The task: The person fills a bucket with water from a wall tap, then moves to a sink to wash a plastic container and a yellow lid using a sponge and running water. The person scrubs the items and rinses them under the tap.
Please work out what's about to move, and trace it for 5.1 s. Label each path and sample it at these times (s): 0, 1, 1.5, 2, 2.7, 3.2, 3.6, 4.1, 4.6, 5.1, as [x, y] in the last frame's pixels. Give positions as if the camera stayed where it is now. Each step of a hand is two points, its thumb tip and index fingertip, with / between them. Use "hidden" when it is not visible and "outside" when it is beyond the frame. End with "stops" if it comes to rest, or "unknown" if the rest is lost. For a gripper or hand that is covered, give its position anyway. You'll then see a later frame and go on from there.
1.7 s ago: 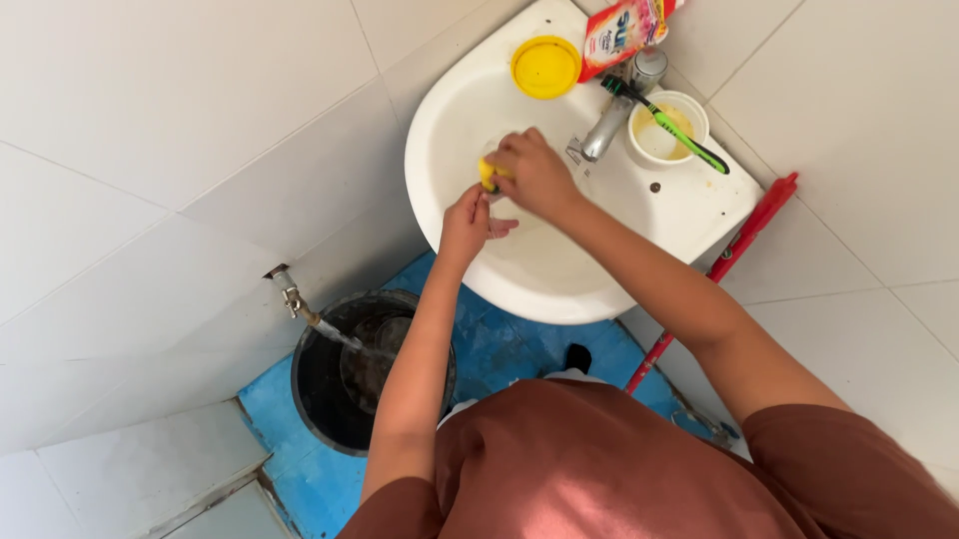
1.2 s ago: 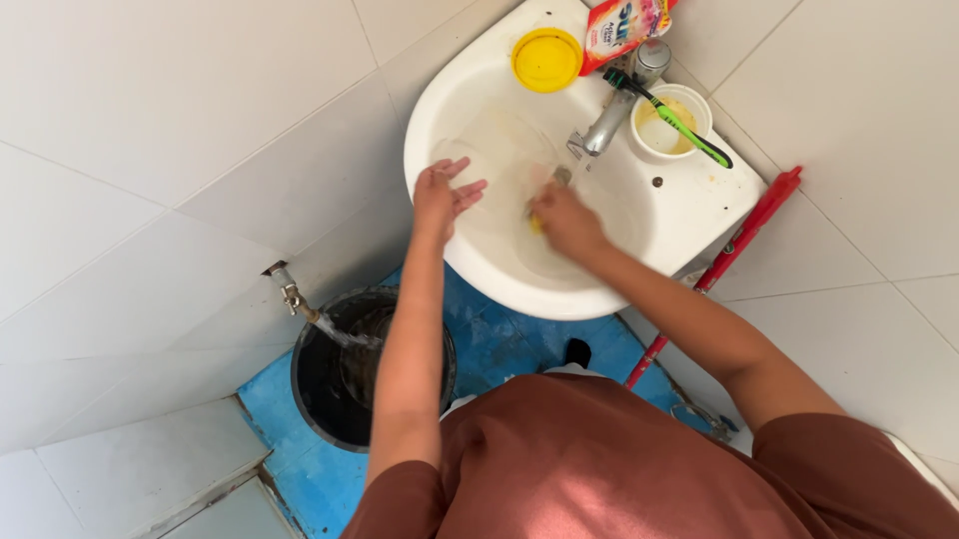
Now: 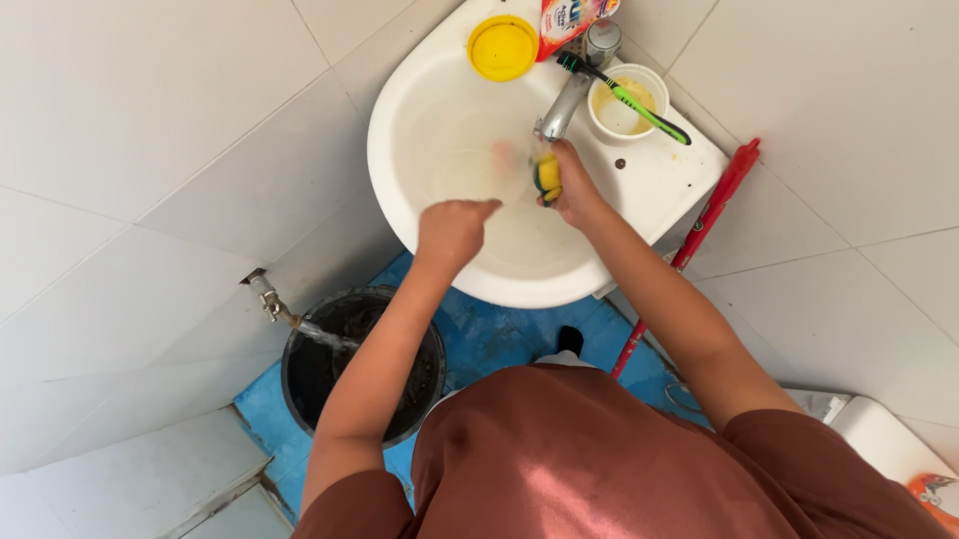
clear plastic container: [491, 168] [495, 176] [496, 172] [491, 146] [509, 186] [502, 182] [497, 194] [496, 183] [498, 196] [498, 193]
yellow and green sponge: [547, 178] [537, 210] [548, 207] [527, 224] [471, 221] [452, 168] [490, 237] [502, 224] [509, 222] [520, 220]
left hand: [476, 218]/[495, 204] [500, 197]/[515, 156] [459, 134]/[448, 103] [512, 195]/[509, 125] [467, 191]/[468, 152] [452, 202]/[447, 146] [460, 208]/[455, 154] [453, 199]/[445, 150] [450, 194]/[444, 149] [468, 164]/[469, 150]
right hand: [546, 140]/[546, 144] [533, 187]/[549, 149] [538, 189]/[542, 165] [504, 205]/[518, 198] [477, 223]/[482, 216] [464, 183]/[455, 169] [479, 220]/[487, 216] [493, 205]/[498, 204] [482, 224]/[491, 223] [501, 227]/[506, 229]

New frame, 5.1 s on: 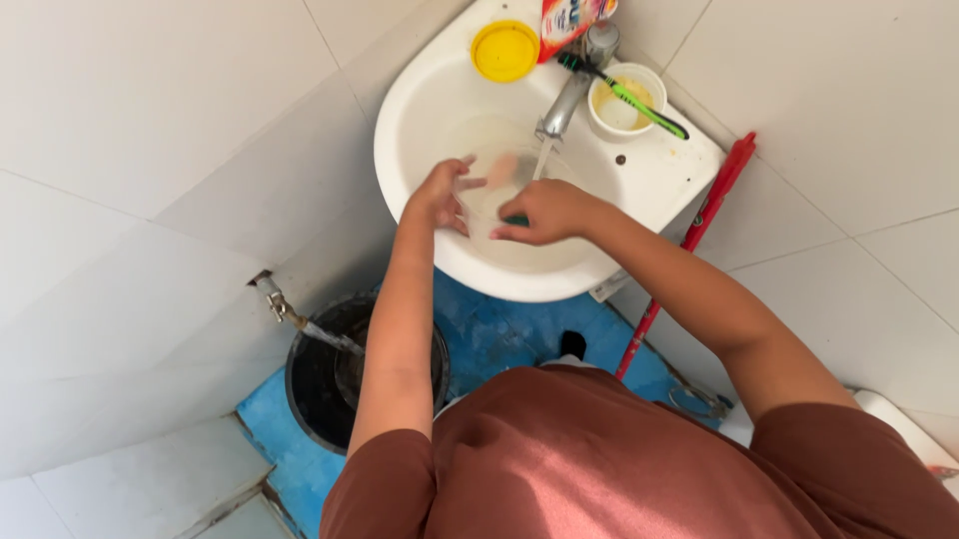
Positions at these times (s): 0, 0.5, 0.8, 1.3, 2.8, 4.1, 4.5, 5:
clear plastic container: [494, 195] [508, 191] [444, 145] [408, 99] [394, 112] [477, 176] [468, 169] [445, 167]
yellow and green sponge: [517, 219] [562, 159] [556, 176] [553, 220] [550, 166] [598, 110] [622, 98] [468, 150]
left hand: [465, 167]/[466, 154] [491, 149]/[476, 148] [387, 104]/[397, 117] [329, 103]/[363, 103] [317, 123]/[338, 113] [421, 177]/[433, 174] [406, 176]/[420, 174] [390, 177]/[404, 180]
right hand: [498, 226]/[503, 229] [575, 125]/[552, 148] [555, 148]/[545, 151] [498, 243]/[509, 202] [520, 153]/[524, 149] [610, 123]/[598, 102] [632, 98]/[634, 65] [468, 168]/[463, 150]

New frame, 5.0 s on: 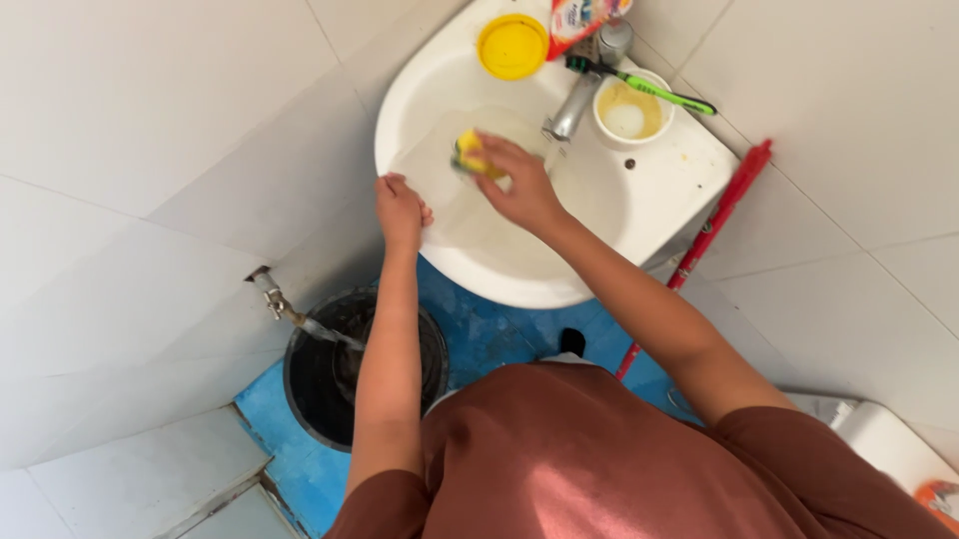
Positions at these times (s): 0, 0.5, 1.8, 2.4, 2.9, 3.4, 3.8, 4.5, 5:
clear plastic container: [450, 168] [460, 189] [464, 189] [463, 187] [459, 186] [454, 160] [467, 167] [480, 163] [484, 168]
yellow and green sponge: [474, 154] [493, 148] [489, 159] hidden hidden [550, 168] [540, 164] [549, 169] [548, 182]
left hand: [393, 177]/[407, 180] [403, 180]/[415, 185] [407, 184]/[421, 189] [407, 181]/[422, 188] [407, 181]/[420, 188] [415, 145]/[399, 152] [473, 221]/[490, 208] [467, 203]/[483, 202] [443, 182]/[431, 123]
right hand: [473, 173]/[468, 154] [480, 151]/[482, 144] [481, 161]/[477, 154] [487, 159]/[504, 167] [490, 166]/[505, 176] [564, 133]/[544, 148] [543, 143]/[532, 138] [533, 164]/[537, 151] [552, 141]/[547, 142]

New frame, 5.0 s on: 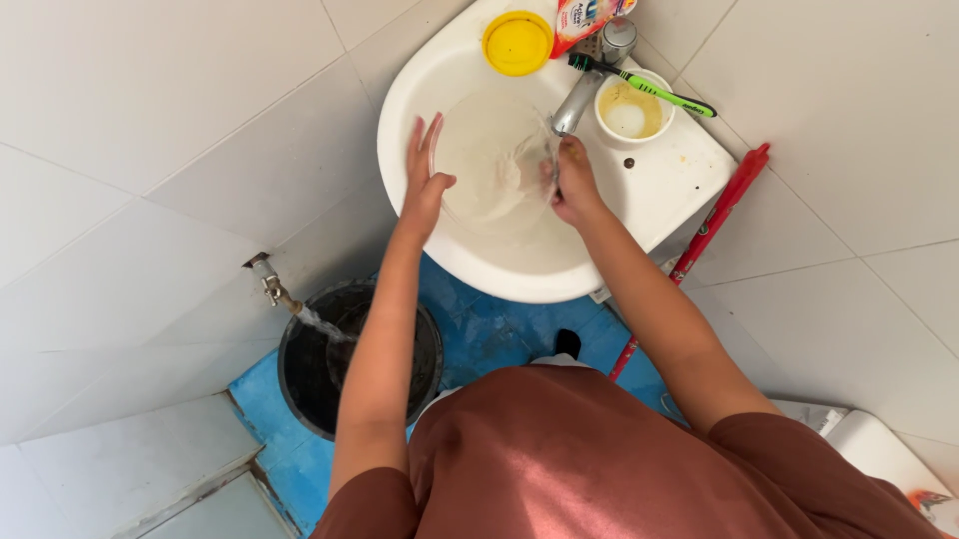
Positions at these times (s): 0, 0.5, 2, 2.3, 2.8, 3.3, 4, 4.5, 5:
clear plastic container: [491, 162] [458, 118] [423, 152] [393, 168] [377, 144] [415, 137] [418, 145] [412, 151] [406, 141]
yellow and green sponge: [556, 177] [568, 185] [697, 141] stops
round yellow lid: [517, 43] [517, 43] [517, 43] [508, 34] [524, 164] [545, 151] [549, 185] [521, 150] [605, 129]
left hand: [451, 175]/[440, 115] [480, 158]/[510, 117] [395, 181]/[348, 159] [368, 197]/[326, 176] [352, 181]/[304, 159] [383, 165]/[342, 142] [385, 168]/[350, 153] [373, 167]/[346, 156] [372, 167]/[336, 145]
right hand: [560, 135]/[555, 137] [586, 194]/[559, 189] [503, 77]/[505, 82] [522, 60]/[524, 70] [550, 156]/[552, 172] [570, 154]/[571, 169] [562, 219]/[567, 215] [532, 174]/[538, 167] [617, 145]/[629, 129]

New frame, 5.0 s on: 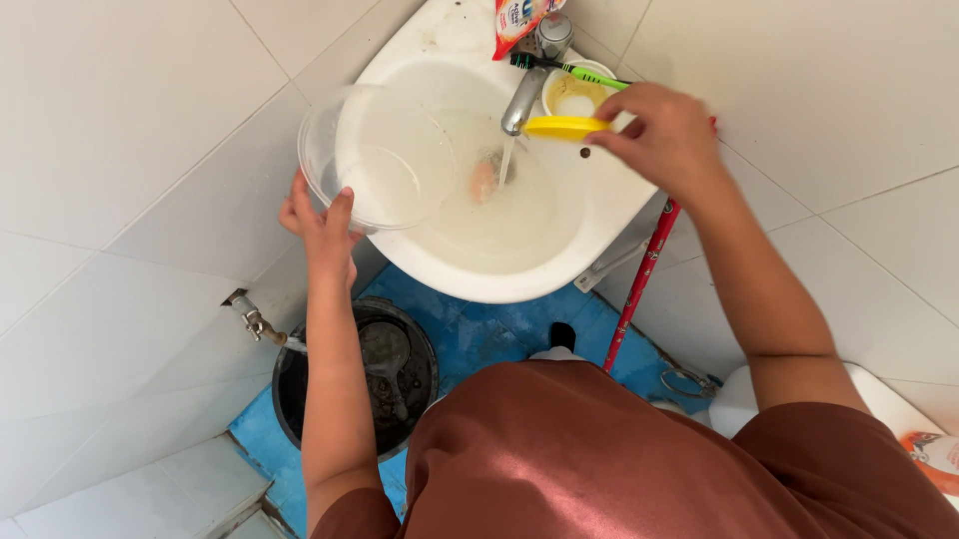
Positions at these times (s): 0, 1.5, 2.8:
clear plastic container: [375, 157] [333, 181] [417, 245]
round yellow lid: [568, 127] [591, 112] [591, 112]
clear plastic lid: hidden [472, 187] [372, 155]
left hand: [343, 187]/[305, 169] [298, 218]/[262, 201] [352, 211]/[255, 187]
right hand: [583, 141]/[593, 124] [471, 171]/[480, 175] [429, 112]/[424, 119]

